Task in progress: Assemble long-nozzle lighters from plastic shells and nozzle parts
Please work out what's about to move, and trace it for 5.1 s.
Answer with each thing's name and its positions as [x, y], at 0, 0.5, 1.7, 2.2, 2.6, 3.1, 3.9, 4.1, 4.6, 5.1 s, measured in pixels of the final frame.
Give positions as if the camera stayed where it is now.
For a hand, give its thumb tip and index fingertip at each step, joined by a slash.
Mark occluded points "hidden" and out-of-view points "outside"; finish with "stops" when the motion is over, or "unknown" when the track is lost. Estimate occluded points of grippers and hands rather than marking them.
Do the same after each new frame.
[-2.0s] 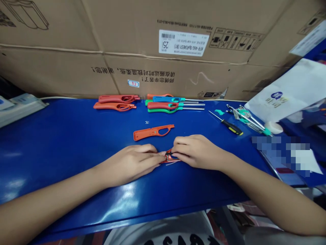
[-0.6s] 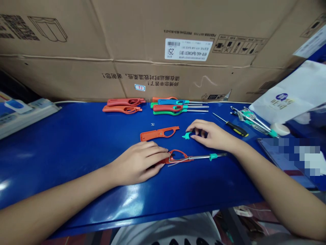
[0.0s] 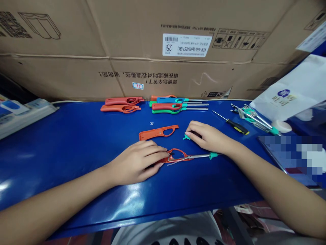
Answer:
teal plastic trigger: [187, 137] [186, 136] [173, 153] [172, 154] [172, 154] [173, 153] [173, 150] stops
orange lighter shell with metal nozzle: [174, 157] [174, 155] [170, 157] [169, 157] [169, 157] [170, 156] [170, 153] stops
right hand: [187, 134]/[187, 137] [191, 140]/[192, 140] [180, 157]/[183, 159] [181, 156]/[180, 157] [181, 159]/[180, 159] [183, 157]/[180, 156] [187, 155]/[182, 158] [185, 158]/[181, 159] [181, 161]/[177, 161] [182, 156]/[180, 156]

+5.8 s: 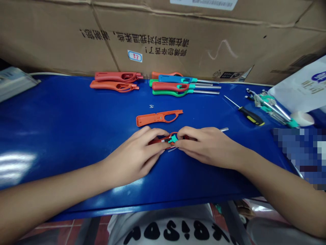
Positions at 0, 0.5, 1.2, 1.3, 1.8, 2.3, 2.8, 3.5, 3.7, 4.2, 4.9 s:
teal plastic trigger: [174, 139] [175, 140] [175, 141] [175, 140] [176, 141] [177, 142] [178, 142] [193, 125] stops
left hand: [162, 151]/[175, 146] [162, 151]/[175, 147] [161, 152]/[176, 147] [162, 152]/[177, 147] [161, 153]/[178, 148] [162, 154]/[176, 149] [163, 155]/[178, 150] [164, 154]/[175, 148] [163, 155]/[174, 146] [156, 151]/[171, 141] [157, 154]/[171, 143]
right hand: [183, 146]/[179, 145] [186, 149]/[181, 148] [185, 147]/[185, 150] [183, 146]/[184, 148] [186, 143]/[186, 144] [186, 147]/[182, 148] [181, 144]/[180, 141] [193, 128]/[194, 126] [187, 138]/[182, 135] [187, 152]/[185, 153] [184, 146]/[179, 146]

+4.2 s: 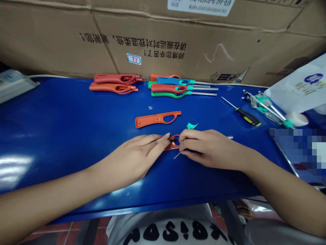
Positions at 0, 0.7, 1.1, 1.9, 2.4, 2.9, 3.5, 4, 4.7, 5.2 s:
left hand: [155, 152]/[170, 142] [156, 155]/[169, 144] [157, 160]/[175, 149] [159, 160]/[175, 151] [160, 159]/[177, 151] [160, 160]/[179, 151] [154, 164]/[177, 152] [158, 162]/[182, 154] [161, 157]/[182, 155] [160, 157]/[180, 153]
right hand: [186, 153]/[184, 154] [182, 147]/[178, 146] [183, 148]/[178, 149] [181, 149]/[180, 148] [183, 146]/[180, 150] [185, 145]/[181, 148] [189, 146]/[186, 149] [188, 151]/[186, 157] stops

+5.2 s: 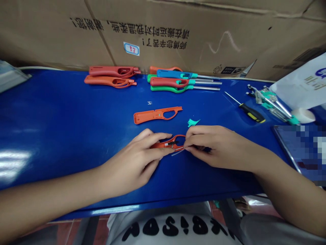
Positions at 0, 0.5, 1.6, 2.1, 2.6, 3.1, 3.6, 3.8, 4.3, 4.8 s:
teal plastic trigger: [193, 122] [193, 122] [193, 122] [181, 134] [177, 138] stops
left hand: [159, 155]/[181, 150] [160, 156]/[179, 150] [158, 152]/[175, 147] [159, 150]/[170, 143] [160, 150]/[170, 143] [161, 149]/[171, 144] [159, 149]/[169, 142] [159, 150]/[170, 143] [159, 148]/[168, 136] [159, 148]/[171, 140]
right hand: [189, 148]/[188, 153] [189, 147]/[185, 152] [196, 127]/[196, 120] [188, 135]/[187, 136] [184, 141]/[184, 141] [184, 141]/[186, 141] [183, 143]/[184, 144] [185, 144]/[183, 147] [181, 140]/[185, 140] [184, 137]/[184, 141]

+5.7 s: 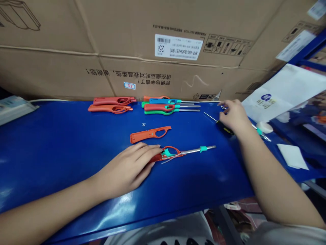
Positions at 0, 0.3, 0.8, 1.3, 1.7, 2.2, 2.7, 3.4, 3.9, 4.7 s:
clear plastic gas tank: hidden hidden [226, 111] [162, 147] [155, 149] [150, 153] [154, 157] [155, 158] [151, 154] [152, 154]
left hand: [152, 163]/[163, 153] [151, 161]/[160, 153] [151, 160]/[161, 152] [158, 162]/[161, 142] [155, 155]/[161, 154] [146, 145]/[151, 155] [155, 159]/[158, 158] [156, 161]/[162, 157] [155, 155]/[159, 152] [156, 156]/[161, 154]
right hand: [219, 113]/[217, 107] [226, 118]/[231, 114] [229, 108]/[229, 105] [171, 145]/[167, 142] [170, 157]/[163, 149] [170, 161]/[166, 161] [170, 155]/[172, 154] [166, 159]/[164, 160] [169, 154]/[165, 155] [168, 155]/[164, 161]

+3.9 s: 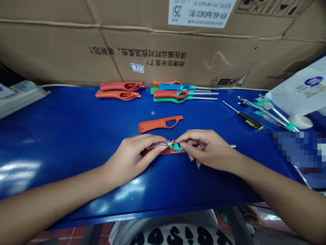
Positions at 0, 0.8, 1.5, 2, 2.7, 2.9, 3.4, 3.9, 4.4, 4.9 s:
left hand: [165, 147]/[169, 143] [166, 149]/[171, 146] [166, 150]/[171, 146] [167, 151]/[173, 148] [168, 152]/[174, 149] [168, 153]/[174, 150] [170, 152]/[175, 150] [169, 151]/[174, 147] stops
right hand: [180, 146]/[175, 147] [180, 148]/[174, 153] [180, 148]/[177, 154] [179, 148]/[179, 157] [179, 150]/[179, 158] [179, 149]/[179, 158] [178, 150]/[178, 158] [179, 148]/[179, 157] [178, 146]/[177, 151] [177, 144]/[177, 151]

